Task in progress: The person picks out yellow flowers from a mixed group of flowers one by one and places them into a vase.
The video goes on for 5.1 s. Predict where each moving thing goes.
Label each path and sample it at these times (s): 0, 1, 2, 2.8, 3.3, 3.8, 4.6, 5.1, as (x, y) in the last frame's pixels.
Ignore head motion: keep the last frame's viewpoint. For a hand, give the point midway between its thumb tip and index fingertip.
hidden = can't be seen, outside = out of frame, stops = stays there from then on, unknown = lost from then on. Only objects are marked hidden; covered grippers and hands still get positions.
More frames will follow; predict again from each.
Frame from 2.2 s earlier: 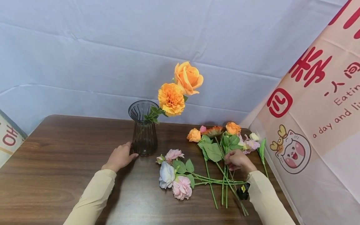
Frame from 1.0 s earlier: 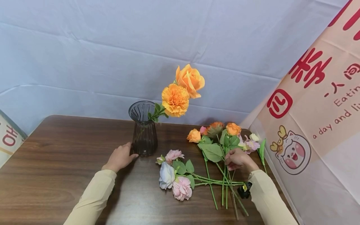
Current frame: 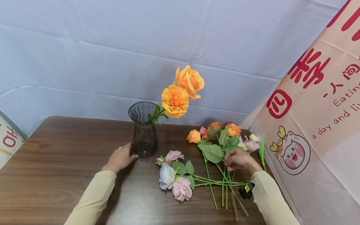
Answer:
dark orange sunflower: (221, 149) (223, 148) (226, 146) (229, 146) (229, 144) (228, 143) (227, 141) (228, 140)
right hand: (229, 162) (228, 162) (230, 159) (230, 157) (228, 156) (225, 153) (223, 151) (224, 150)

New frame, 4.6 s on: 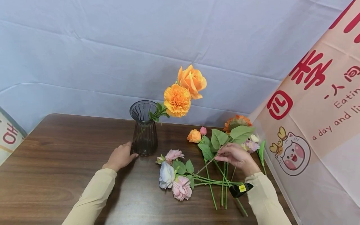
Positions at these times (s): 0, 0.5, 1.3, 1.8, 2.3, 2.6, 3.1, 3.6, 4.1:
dark orange sunflower: (228, 141) (229, 140) (229, 137) (227, 133) (225, 129) (224, 126) (222, 122) (220, 115) (220, 107)
right hand: (224, 151) (224, 150) (222, 146) (219, 142) (217, 138) (215, 135) (208, 128) (208, 121) (207, 112)

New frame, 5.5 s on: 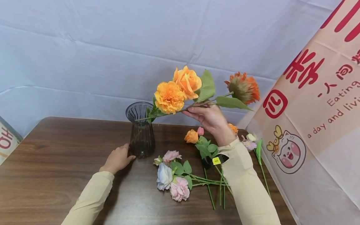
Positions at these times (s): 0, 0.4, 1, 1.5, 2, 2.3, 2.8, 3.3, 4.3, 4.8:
dark orange sunflower: (215, 100) (212, 99) (208, 99) (204, 97) (201, 95) (201, 95) (200, 96) (198, 95) (196, 92) (195, 90)
right hand: (193, 103) (190, 100) (188, 101) (185, 97) (182, 97) (181, 96) (181, 97) (179, 97) stops

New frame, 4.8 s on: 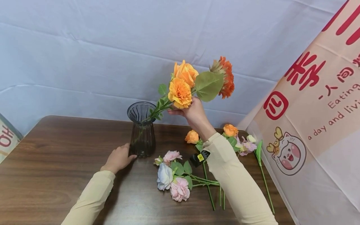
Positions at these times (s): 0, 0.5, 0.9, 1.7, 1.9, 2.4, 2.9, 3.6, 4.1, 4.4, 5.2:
dark orange sunflower: (196, 91) (194, 90) (194, 91) (194, 90) (195, 89) (194, 88) (190, 87) stops

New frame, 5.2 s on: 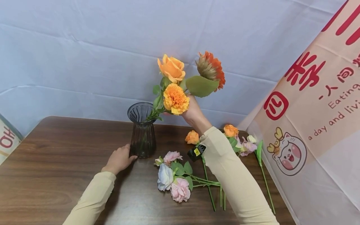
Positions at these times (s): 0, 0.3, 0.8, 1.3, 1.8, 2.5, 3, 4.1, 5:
dark orange sunflower: (190, 90) (191, 91) (191, 91) (188, 93) (184, 96) stops
right hand: (175, 99) (171, 98) (172, 97) (169, 102) (166, 110) (177, 117) (187, 120) (215, 134) (219, 163)

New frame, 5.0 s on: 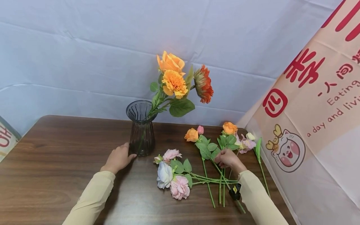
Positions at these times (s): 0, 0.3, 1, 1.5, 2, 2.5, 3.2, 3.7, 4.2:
small orange rose: (212, 159) (213, 159) (214, 159) (216, 159) (220, 158) (220, 157) (220, 153) (220, 148) (215, 140)
right hand: (219, 161) (218, 162) (222, 161) (221, 163) (222, 159) (222, 157) (224, 151) (224, 146) (218, 141)

